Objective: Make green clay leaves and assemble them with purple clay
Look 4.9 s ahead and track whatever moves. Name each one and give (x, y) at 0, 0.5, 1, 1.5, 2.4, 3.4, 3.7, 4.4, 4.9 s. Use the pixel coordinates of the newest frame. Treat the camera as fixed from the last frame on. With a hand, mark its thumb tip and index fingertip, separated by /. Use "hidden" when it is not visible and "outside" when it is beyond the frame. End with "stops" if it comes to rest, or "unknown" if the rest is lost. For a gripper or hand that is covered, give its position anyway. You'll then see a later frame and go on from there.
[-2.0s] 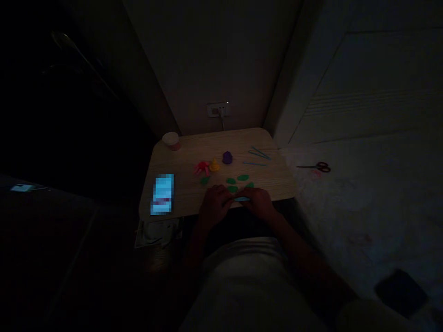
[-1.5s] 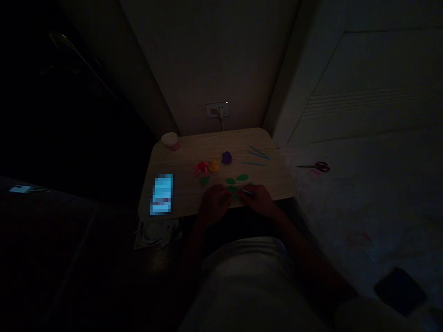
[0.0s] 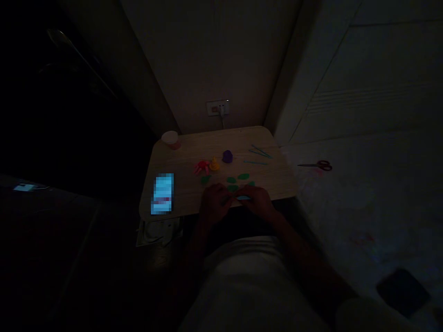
left hand: (231, 198)/(232, 197) (232, 198)/(233, 197) (230, 198)/(232, 197) (232, 199)/(231, 198) (230, 207)/(240, 199) (226, 208)/(236, 198) stops
right hand: (239, 199)/(233, 196) (240, 199)/(233, 195) (239, 198)/(233, 195) (239, 198)/(235, 196) (255, 194)/(252, 195) (243, 208)/(239, 202) (242, 209)/(238, 205) (243, 208)/(239, 206) (244, 207)/(241, 206)

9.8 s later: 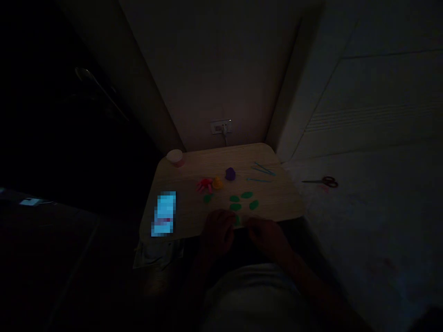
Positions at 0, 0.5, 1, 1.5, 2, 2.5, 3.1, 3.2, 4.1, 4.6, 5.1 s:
light blue clay sculpting tool: hidden hidden hidden (243, 223) (243, 220) (243, 217) (243, 217) (243, 217) (243, 217) (242, 216) (248, 214)
right hand: (251, 229)/(245, 227) (251, 228)/(246, 226) (250, 228)/(246, 228) (250, 226)/(245, 224) (249, 224)/(247, 225) (248, 221)/(247, 222) (249, 221)/(248, 223) (248, 221)/(248, 223) (248, 220)/(248, 222) (249, 222)/(248, 222) (254, 218)/(252, 213)

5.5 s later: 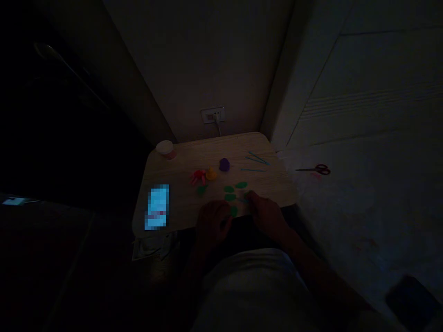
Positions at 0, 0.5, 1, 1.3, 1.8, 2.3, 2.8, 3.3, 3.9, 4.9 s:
light blue clay sculpting tool: (243, 196) (243, 201) (244, 205) (243, 205) (242, 204) (241, 210) hidden hidden hidden hidden
right hand: (252, 205)/(247, 200) (250, 207)/(246, 203) (249, 208)/(245, 204) (249, 208)/(245, 204) (249, 208)/(244, 204) (246, 214)/(241, 210) (245, 222)/(240, 217) (243, 222)/(239, 216) (244, 219)/(240, 215) (245, 215)/(241, 212)

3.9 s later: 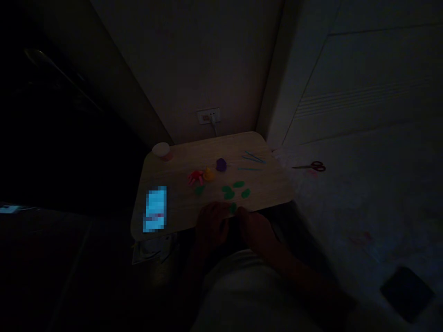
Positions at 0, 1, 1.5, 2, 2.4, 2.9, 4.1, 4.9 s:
right hand: (242, 218)/(238, 215) (242, 215)/(238, 211) (243, 213)/(239, 211) (241, 210)/(239, 210) (241, 209)/(239, 209) (242, 209)/(240, 208) (242, 208)/(241, 209) (251, 204)/(246, 200)

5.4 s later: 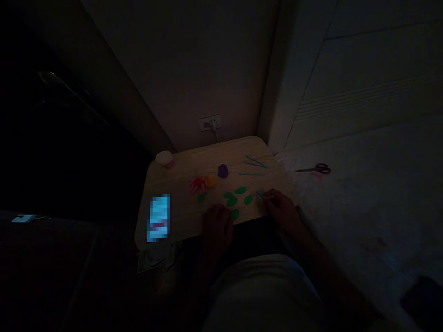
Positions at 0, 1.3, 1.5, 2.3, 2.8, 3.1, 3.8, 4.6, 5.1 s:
light blue clay sculpting tool: (262, 196) (248, 193) (247, 192) (249, 192) (250, 191) (251, 194) (237, 212) (296, 178) (263, 187)
green clay lump: (201, 198) (201, 198) (201, 198) (201, 198) (199, 197) (208, 201) (228, 208) hidden hidden
left hand: (230, 218)/(232, 214) (231, 212)/(234, 202) (232, 212)/(233, 203) (231, 213)/(235, 203) (198, 201)/(198, 199) (205, 203)/(207, 202) (226, 209)/(225, 214) (201, 202)/(207, 210) (207, 204)/(208, 195)
right hand: (265, 199)/(261, 198) (246, 198)/(246, 193) (245, 197)/(246, 192) (246, 196)/(245, 192) (249, 193)/(247, 193) (252, 195)/(244, 196) (226, 215)/(225, 211) (274, 178)/(269, 182) (248, 189)/(246, 193)

